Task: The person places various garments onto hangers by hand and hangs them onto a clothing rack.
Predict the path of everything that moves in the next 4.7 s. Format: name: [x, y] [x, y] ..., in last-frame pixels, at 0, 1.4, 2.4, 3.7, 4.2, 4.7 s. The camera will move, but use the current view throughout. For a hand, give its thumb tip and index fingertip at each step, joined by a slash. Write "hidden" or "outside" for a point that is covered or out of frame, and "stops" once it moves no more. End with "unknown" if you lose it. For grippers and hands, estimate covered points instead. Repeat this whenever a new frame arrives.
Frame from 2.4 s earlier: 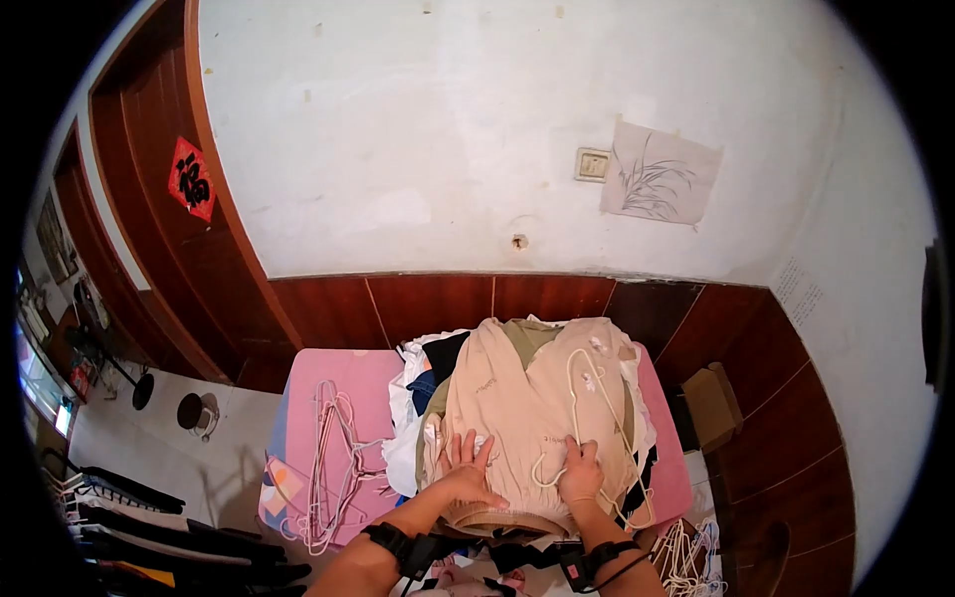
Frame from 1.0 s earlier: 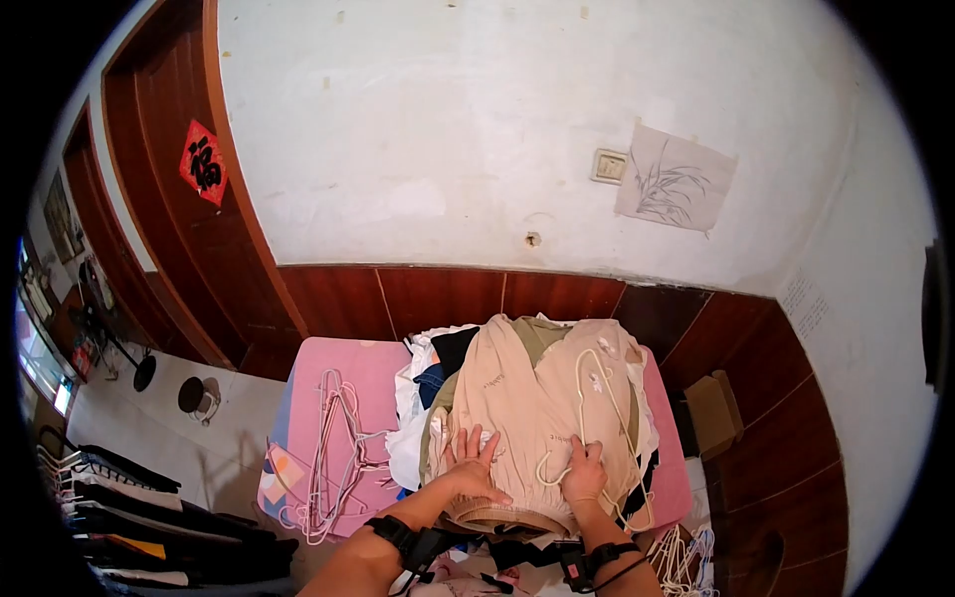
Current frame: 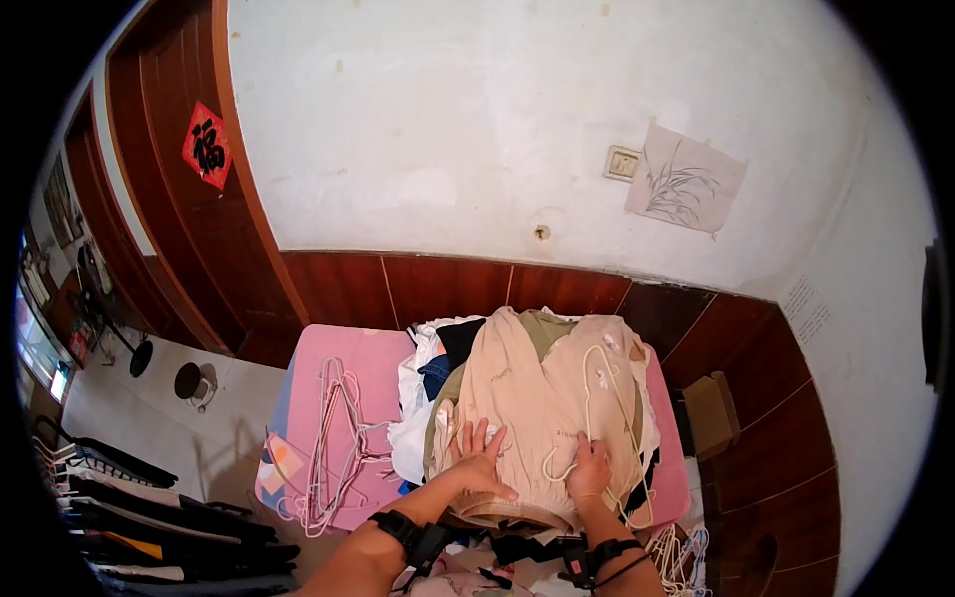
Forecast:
cream plastic hanger: [609, 428] [606, 440] [593, 472] outside outside outside
beige pants: [540, 418] [540, 418] [541, 427] [561, 569] [573, 577] outside
right hand: [582, 453]/[582, 431] [583, 451]/[584, 431] [557, 509]/[568, 477] outside outside outside

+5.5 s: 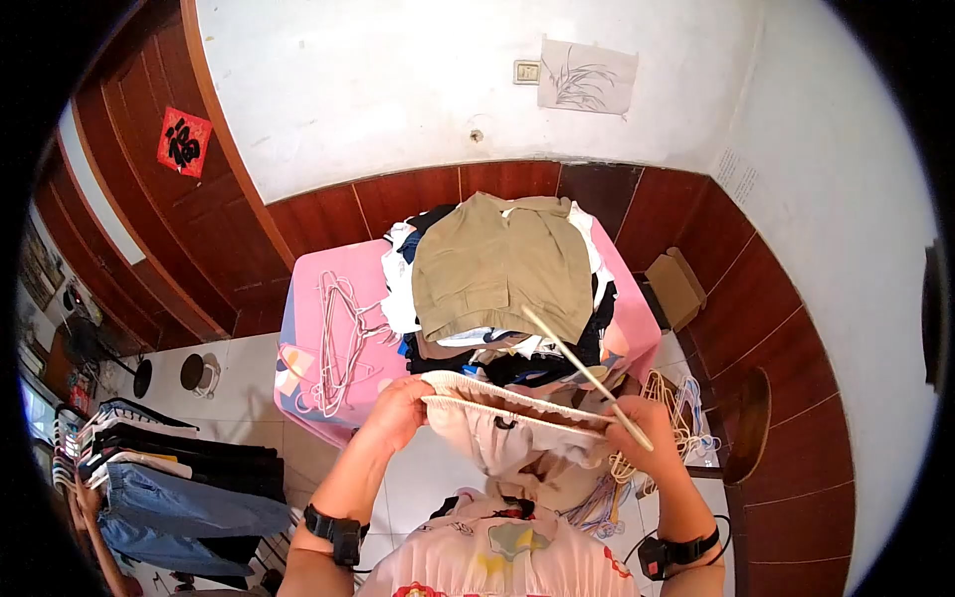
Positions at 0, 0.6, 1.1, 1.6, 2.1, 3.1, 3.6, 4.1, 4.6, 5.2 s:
cream plastic hanger: [588, 379] [585, 377] [583, 437] [585, 424] [624, 364] [504, 321] [488, 321] [479, 328] [483, 335] [438, 316]
beige pants: [510, 436] [510, 436] [469, 434] [506, 442] [518, 440] [495, 413] [500, 407] [490, 401] [475, 407] [444, 392]
left hand: [429, 380]/[445, 375] [469, 397]/[470, 402] [459, 364]/[457, 370] [515, 407]/[506, 397] [547, 365]/[534, 357] [401, 325]/[378, 326] [385, 335]/[364, 340] [372, 346]/[351, 351] [392, 357]/[365, 360] [358, 355]/[351, 341]
right hand: [612, 428]/[608, 416] [595, 423]/[595, 412] [620, 439]/[605, 426] [592, 418]/[582, 406] [538, 455]/[560, 414] [607, 430]/[612, 419] [626, 390]/[630, 379] [624, 377]/[627, 368] [571, 360]/[572, 348] [539, 323]/[534, 312]

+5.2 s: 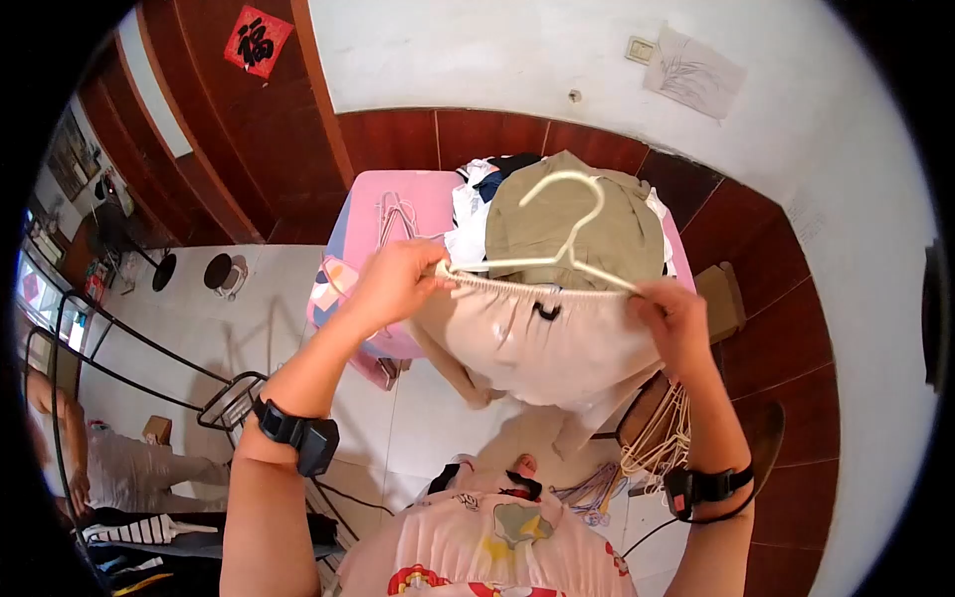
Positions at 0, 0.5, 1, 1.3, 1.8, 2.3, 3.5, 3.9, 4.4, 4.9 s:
cream plastic hanger: [552, 261] [554, 380] [561, 291] [551, 290] [501, 300] [369, 369] [255, 384] [189, 364] [88, 367] [59, 393]
beige pants: [537, 343] [538, 411] [559, 379] [542, 362] [499, 356] [410, 408] [344, 397] [297, 386] [178, 399] [127, 418]
left hand: [450, 282]/[444, 264] [461, 416]/[456, 410] [470, 347]/[450, 335] [463, 338]/[449, 324] [401, 358]/[388, 343] [290, 439]/[289, 435] [241, 443]/[225, 444] [271, 455]/[242, 449] [255, 458]/[238, 450] [246, 509]/[236, 503]
right hand: [646, 297]/[644, 285] [611, 392]/[612, 378] [648, 315]/[649, 318] [640, 303]/[637, 303] [618, 303]/[613, 297] [489, 341]/[491, 336] [376, 309]/[361, 317] [286, 298]/[280, 306] [137, 335]/[137, 339] [84, 385]/[88, 386]

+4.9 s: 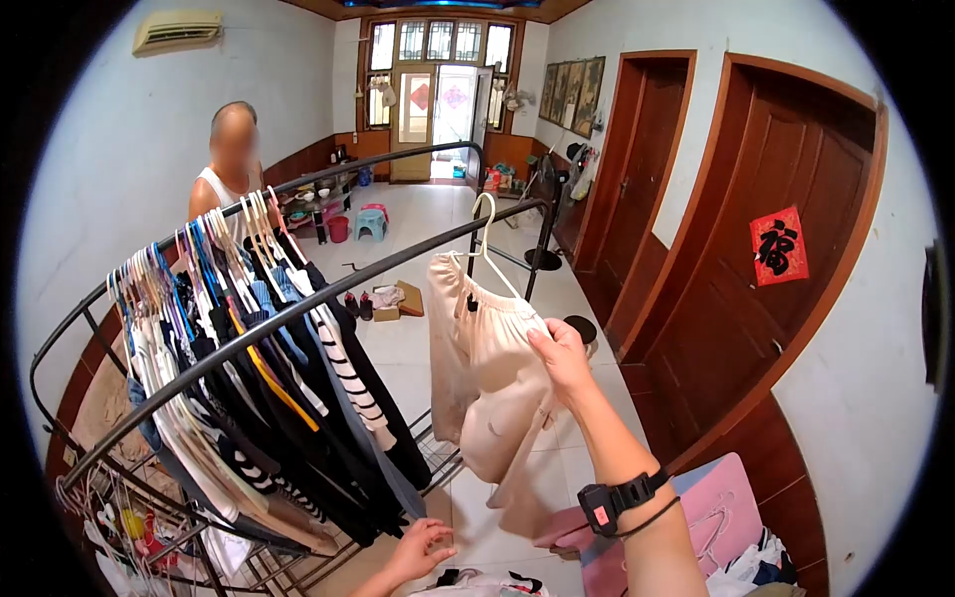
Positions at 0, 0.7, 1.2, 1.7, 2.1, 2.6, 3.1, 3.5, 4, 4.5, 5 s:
white plastic hanger: hidden hidden hidden hidden hidden [711, 533] [716, 532] [761, 577] hidden hidden hidden
left hand: [456, 552]/[453, 532] [487, 546]/[495, 529] [529, 574]/[543, 562] outside outside/[649, 586] [680, 562]/[683, 544] [688, 556]/[692, 525] outside/[736, 582] unknown
right hand: [528, 327]/[524, 329] [572, 438]/[570, 430] outside outside outside stops

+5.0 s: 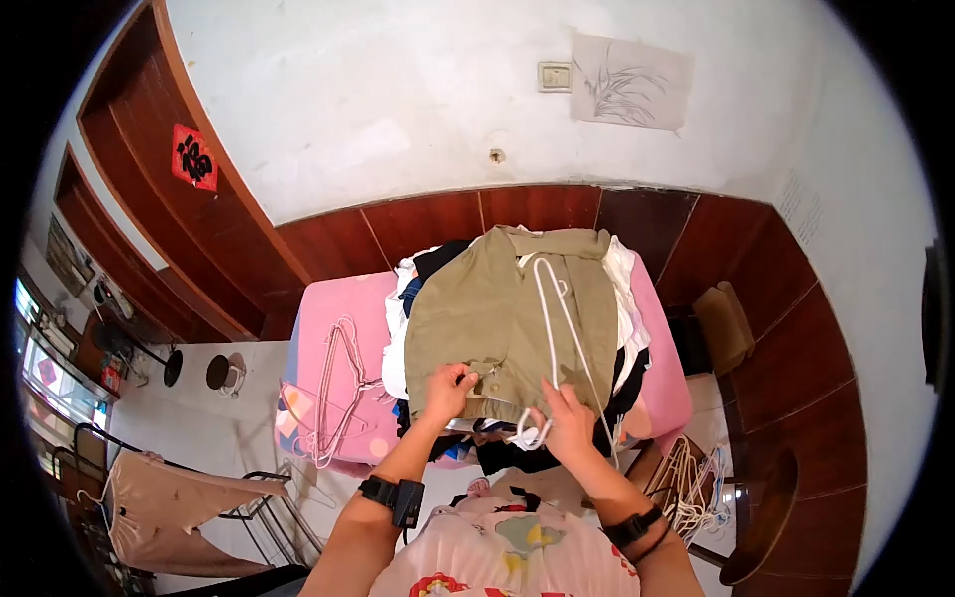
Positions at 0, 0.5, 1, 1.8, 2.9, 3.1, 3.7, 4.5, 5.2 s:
olive green pants: [510, 321] [505, 327] [507, 324] [498, 371] [358, 588] [335, 592] [325, 589] [302, 569] [301, 560]
white plastic hanger: [564, 358] [523, 345] [526, 354] [576, 373] [280, 554] [258, 563] [252, 565] [197, 520] [254, 457]
left hand: [477, 375]/[472, 376] [471, 420]/[474, 422] [484, 402]/[489, 407] [437, 463]/[425, 416] outside outside outside outside outside
right hand: [528, 410]/[541, 377] [502, 390]/[490, 366] [511, 393]/[505, 385] [565, 424]/[571, 402] outside/[304, 572] outside/[265, 574] [266, 582]/[271, 578] [219, 555]/[215, 552] [267, 487]/[269, 485]

